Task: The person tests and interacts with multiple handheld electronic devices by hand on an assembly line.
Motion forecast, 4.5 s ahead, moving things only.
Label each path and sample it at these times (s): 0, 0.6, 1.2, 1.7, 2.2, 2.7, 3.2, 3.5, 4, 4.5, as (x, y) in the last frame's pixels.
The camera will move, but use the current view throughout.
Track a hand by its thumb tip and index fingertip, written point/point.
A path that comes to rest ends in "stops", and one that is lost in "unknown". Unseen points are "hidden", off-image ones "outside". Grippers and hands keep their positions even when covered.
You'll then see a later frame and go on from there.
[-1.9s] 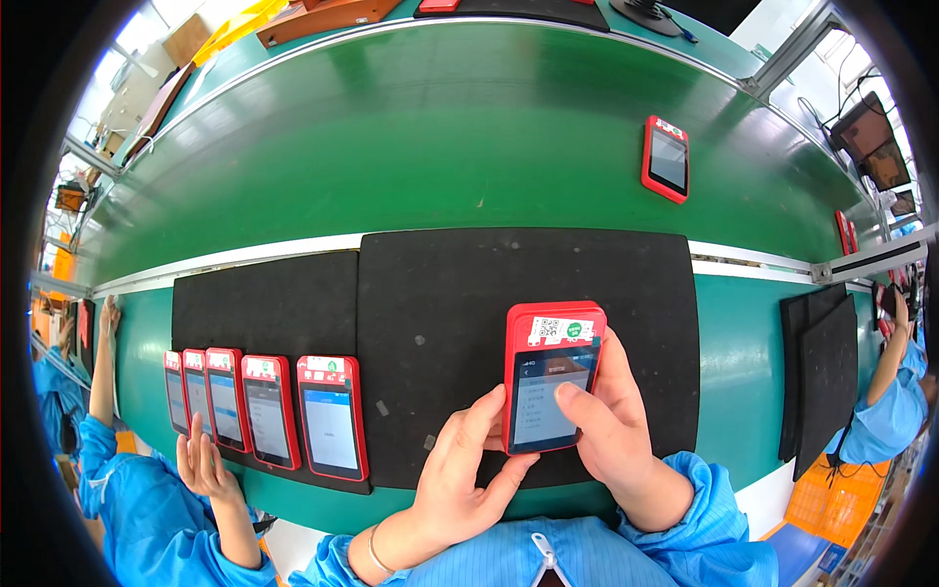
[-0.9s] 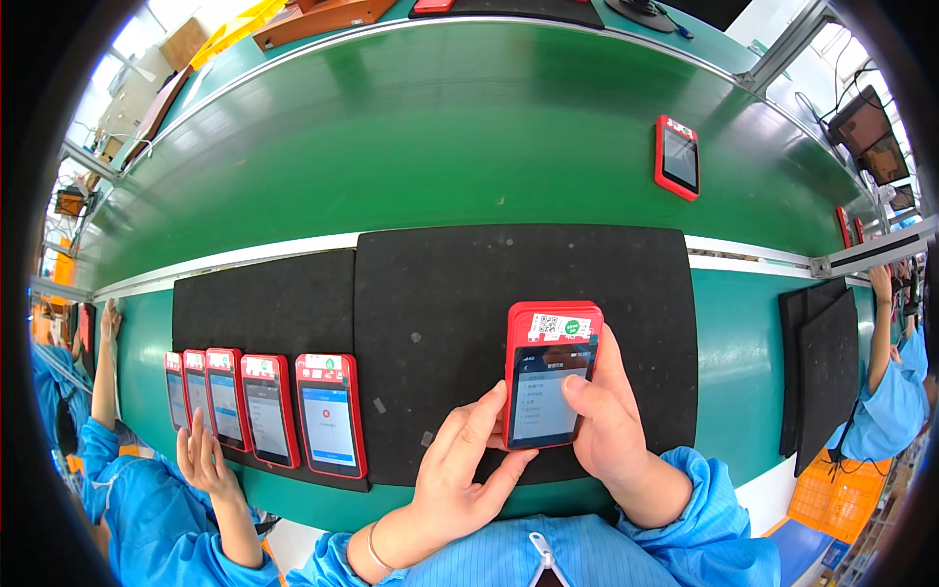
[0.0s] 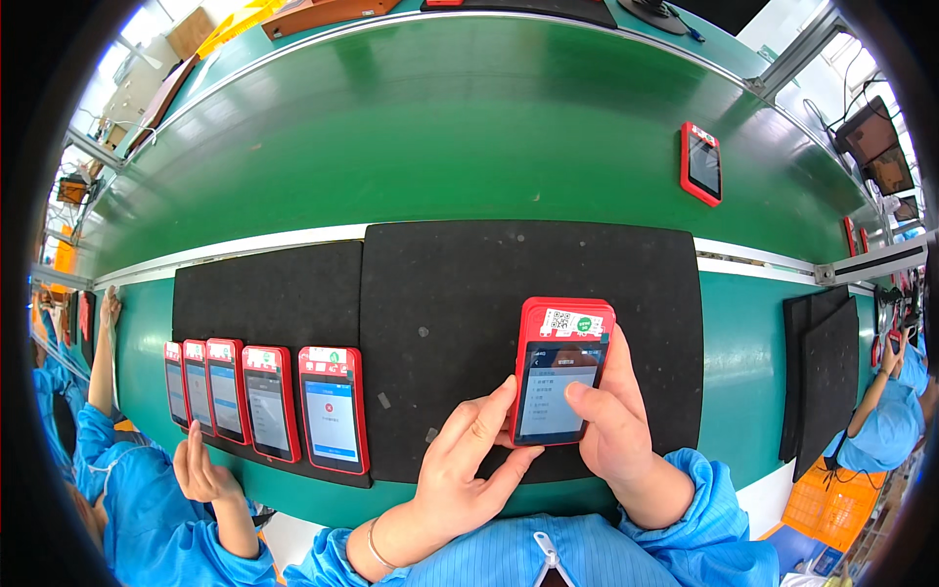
red handheld touchscreen terminal: (562, 373) (563, 373) (563, 372) (563, 371) (558, 369) (531, 398) (481, 405) (465, 412) (525, 445) (556, 409)
black foam mat: (533, 345) (533, 345) (533, 345) (533, 345) (533, 345) (533, 345) (539, 343) (572, 339) (796, 350) (831, 377)
left hand: (532, 448)/(517, 376) (531, 449)/(517, 378) (529, 448)/(519, 378) (530, 448)/(518, 375) (531, 447)/(507, 373) (442, 404)/(505, 370) (415, 398)/(494, 373) (390, 404)/(465, 378) (468, 435)/(535, 402) (495, 388)/(585, 373)

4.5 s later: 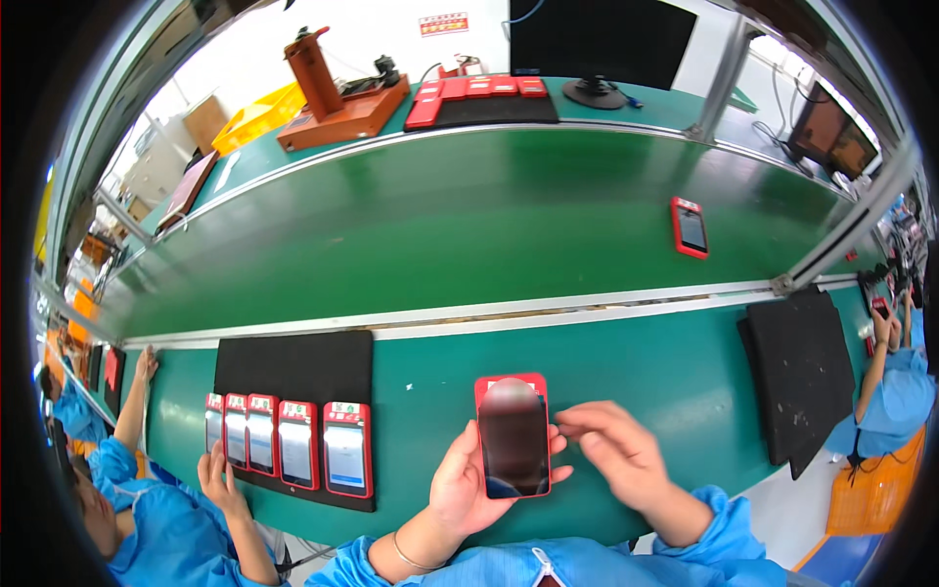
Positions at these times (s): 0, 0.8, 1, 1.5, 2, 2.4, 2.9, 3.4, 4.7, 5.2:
red handheld touchscreen terminal: (514, 436) (481, 430) (490, 435) (471, 457) (452, 461) (446, 460) (454, 460) (454, 459) (437, 455) (437, 458)
left hand: (465, 422)/(535, 408) (435, 433)/(481, 395) (434, 436)/(483, 403) (411, 459)/(473, 430) (401, 464)/(448, 433) (401, 465)/(445, 428) (410, 466)/(450, 430) (411, 464)/(449, 430) (395, 461)/(440, 428) (393, 463)/(440, 431)
right hand: (583, 439)/(567, 418) (553, 417)/(523, 409) (546, 421)/(518, 413) (488, 436)/(464, 426) (448, 494)/(444, 458) (472, 483)/(467, 443) (468, 479)/(460, 444) (468, 479)/(466, 442) (461, 498)/(448, 468) (462, 501)/(451, 475)

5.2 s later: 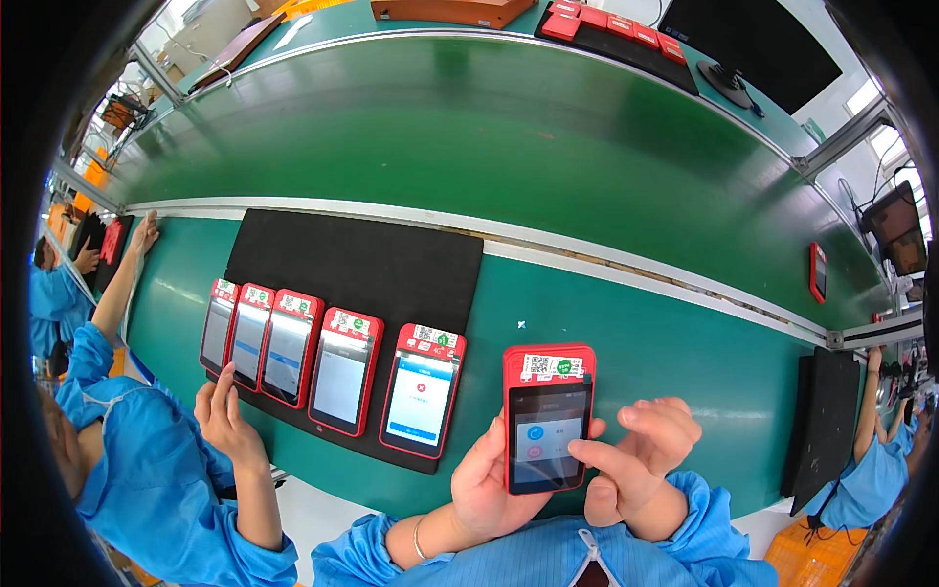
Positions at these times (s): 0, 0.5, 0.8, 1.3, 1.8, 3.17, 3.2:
red handheld touchscreen terminal: (549, 420) (548, 421) (547, 420) (547, 420) (546, 420) (596, 475) (592, 475)
right hand: (589, 482)/(572, 446) (588, 476)/(573, 440) (588, 475)/(571, 438) (589, 469)/(568, 435) (599, 468)/(575, 436) (450, 393)/(430, 368) (452, 393)/(432, 367)

